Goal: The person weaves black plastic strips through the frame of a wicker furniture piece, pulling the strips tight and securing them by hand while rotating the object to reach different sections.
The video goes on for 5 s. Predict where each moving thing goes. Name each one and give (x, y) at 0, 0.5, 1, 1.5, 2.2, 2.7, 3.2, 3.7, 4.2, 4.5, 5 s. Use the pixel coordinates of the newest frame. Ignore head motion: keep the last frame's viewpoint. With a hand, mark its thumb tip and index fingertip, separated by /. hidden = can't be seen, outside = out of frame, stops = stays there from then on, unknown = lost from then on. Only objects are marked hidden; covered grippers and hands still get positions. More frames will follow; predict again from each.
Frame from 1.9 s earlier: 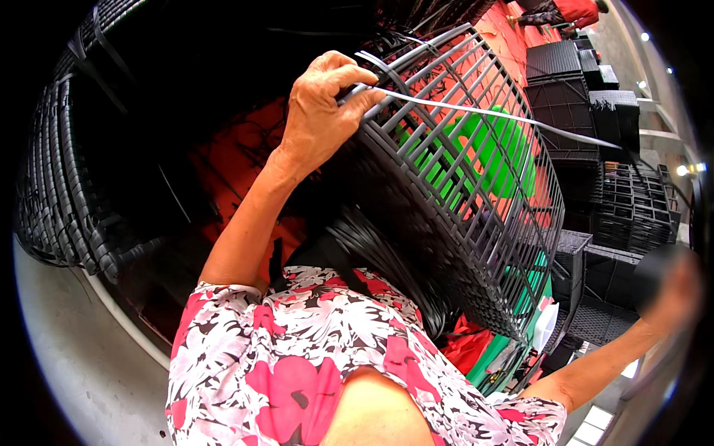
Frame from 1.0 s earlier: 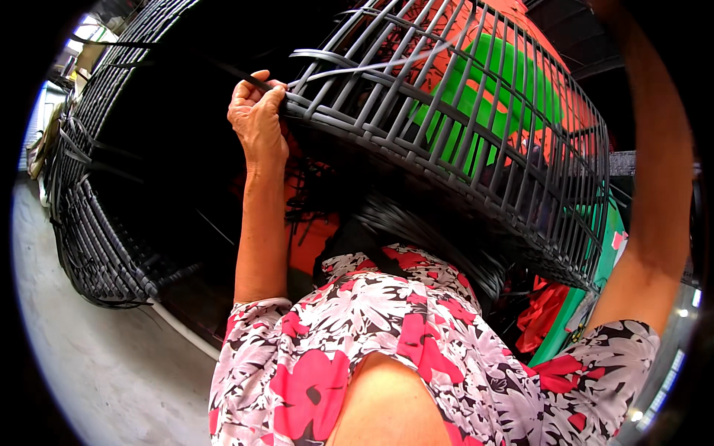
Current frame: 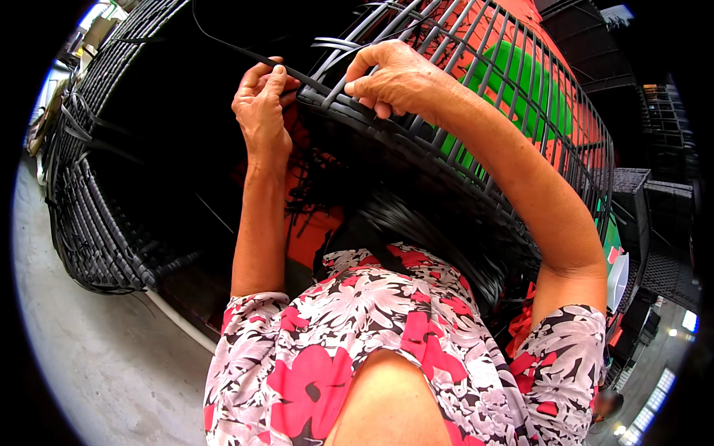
long black plastic strip: (301, 78) (308, 75) (332, 59) (351, 101) (388, 145) (459, 149) (413, 152) (448, 175) (450, 181) (451, 176) (458, 196)
left hand: (280, 65)/(278, 60) (319, 110)/(335, 112) (345, 87)/(352, 92) (370, 118)/(404, 132) (435, 181)/(454, 187) (507, 251)/(496, 256) (438, 169)/(453, 189) (515, 284)/(488, 280) (503, 318)/(491, 306) (501, 260)/(475, 269) (462, 310)/(459, 288)
right hand: (347, 88)/(351, 87) (364, 75)/(351, 68) (382, 52)/(374, 53) (425, 160)/(398, 97) (466, 208)/(440, 183) (486, 161)/(462, 152) (510, 293)/(506, 282) (460, 107)/(451, 113) (395, 75)/(388, 86) (446, 103)/(429, 92) unknown

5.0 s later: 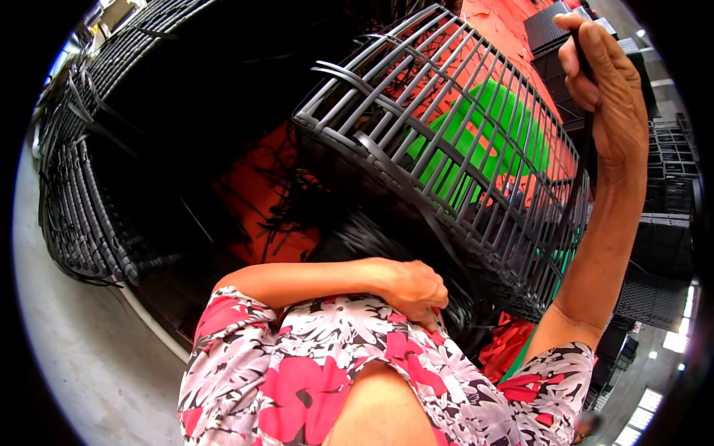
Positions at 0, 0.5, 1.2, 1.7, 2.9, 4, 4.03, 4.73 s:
long black plastic strip: (430, 217) (391, 147) (379, 134) (322, 64) (332, 107) (213, 77) (208, 83) (254, 87)
left hand: (432, 329)/(429, 309) (337, 113)/(349, 108) (347, 104)/(344, 104) (280, 55)/(288, 47) (312, 90)/(310, 99) (94, 87)/(98, 87) (108, 81)/(116, 79) (153, 88)/(164, 84)
right hand: (588, 31)/(557, 22) (393, 100)/(399, 117) (376, 88)/(387, 89) (341, 73)/(341, 76) (342, 112)/(341, 112) (271, 94)/(271, 85) (276, 92)/(276, 86) (358, 80)/(368, 81)

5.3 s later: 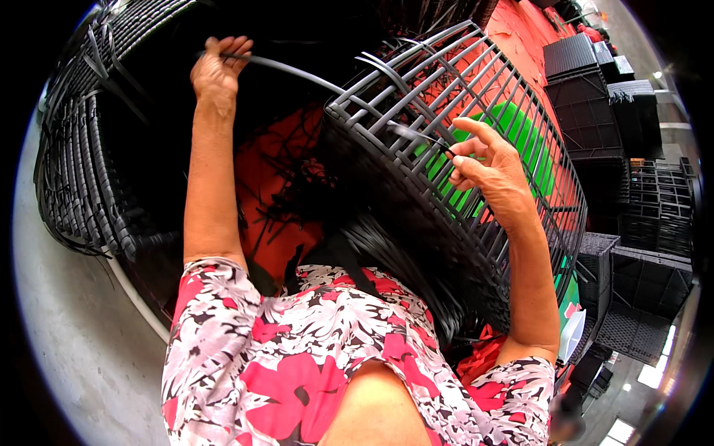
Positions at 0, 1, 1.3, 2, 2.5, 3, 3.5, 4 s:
black wicker furniture frame: (457, 173) (457, 173) (457, 173) (457, 173) (457, 173) (468, 179) (474, 202) (461, 198)
long black plastic strip: (296, 71) (380, 101) (376, 96) (340, 99) (324, 104) (335, 104) (282, 87) (268, 83)
left hand: (219, 38)/(244, 42) (287, 76)/(320, 98) (348, 63)/(361, 90) (323, 77)/(332, 89) (314, 87)/(322, 95) (321, 83)/(336, 91) (272, 66)/(286, 73) (265, 55)/(274, 61)
right hand: (458, 158)/(455, 126) (416, 133)/(416, 115) (390, 119)/(395, 111) (378, 128)/(383, 123) (367, 141)/(384, 124) (465, 122)/(459, 117) (423, 203)/(437, 189) (499, 278)/(512, 276)

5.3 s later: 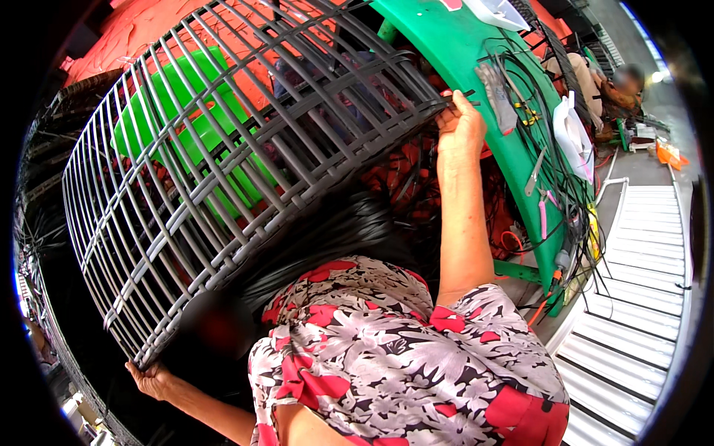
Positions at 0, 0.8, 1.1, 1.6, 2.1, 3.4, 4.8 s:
black wicker furniture frame: (245, 162) (210, 211) (199, 220) (219, 197) (195, 207) (165, 245) (150, 268)
long black plastic strip: (284, 206) (239, 245) (225, 252) stops
left hand: (125, 363)/(127, 356) (133, 362)/(135, 356) (173, 322)/(131, 325) (266, 246)/(246, 222) (305, 218)/(281, 186) (173, 329)/(149, 316) (157, 342)/(134, 335)
right hand: (457, 90)/(454, 92) (467, 80)/(455, 84) (378, 142)/(395, 99) (317, 207)/(303, 173) (349, 177)/(341, 135) (190, 309)/(164, 301) (169, 331)/(140, 324)

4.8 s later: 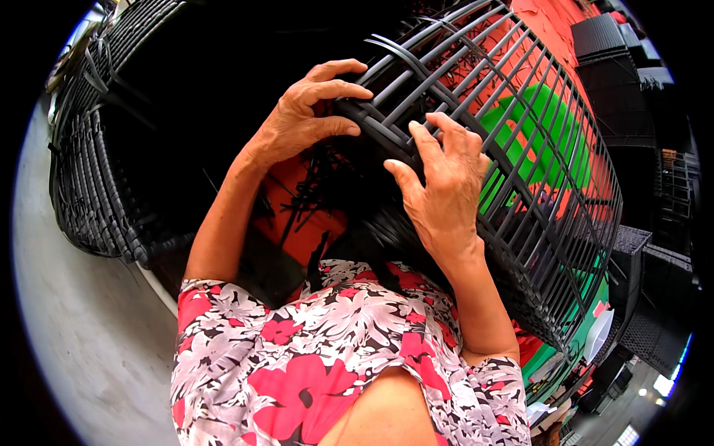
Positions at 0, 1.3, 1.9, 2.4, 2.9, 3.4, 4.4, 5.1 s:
long black plastic strip: (385, 128) (367, 101) (381, 118) (398, 125) (400, 135) (414, 142) (404, 141) (348, 84)
left hand: (359, 135)/(372, 98) (371, 113)/(346, 88) (373, 136)/(344, 102) (389, 133)/(386, 122) (392, 144)/(392, 132) (393, 145)/(390, 130) (375, 138)/(369, 121) (344, 94)/(350, 89)
right hand: (397, 169)/(417, 129) (393, 149)/(394, 119) (402, 146)/(405, 131) (408, 152)/(409, 137) (407, 155)/(410, 147) (429, 178)/(436, 163) (420, 176)/(433, 166) (380, 134)/(373, 90)

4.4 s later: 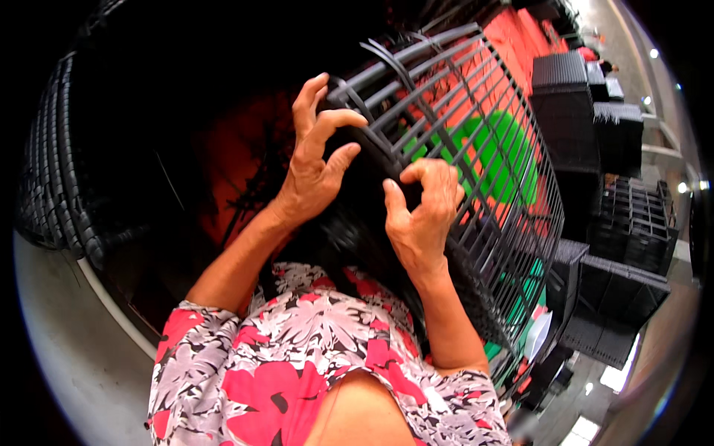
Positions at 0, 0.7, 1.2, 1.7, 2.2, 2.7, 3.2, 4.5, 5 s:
black wicker furniture frame: (457, 178) (460, 174) (454, 180) (466, 199) (456, 205) (461, 204) (467, 221) (502, 271) (478, 217)
long black plastic strip: (382, 147) (336, 82) (336, 89) (427, 195) (424, 211) (351, 176) stops
left hand: (353, 140)/(354, 123) (329, 91)/(336, 87) (321, 96)/(337, 92) (394, 177)/(401, 168) (402, 213)/(412, 212) (401, 221)/(420, 193) (398, 223)/(418, 202) (461, 298)/(488, 266) (459, 27)/(445, 19)
right hand: (392, 182)/(409, 174) (357, 137)/(363, 92) (355, 143)/(357, 105) (456, 249)/(468, 242) (422, 242)/(431, 236) (417, 240)/(445, 227) (440, 267)/(472, 259) (475, 330)/(472, 325) (503, 312)/(508, 303)

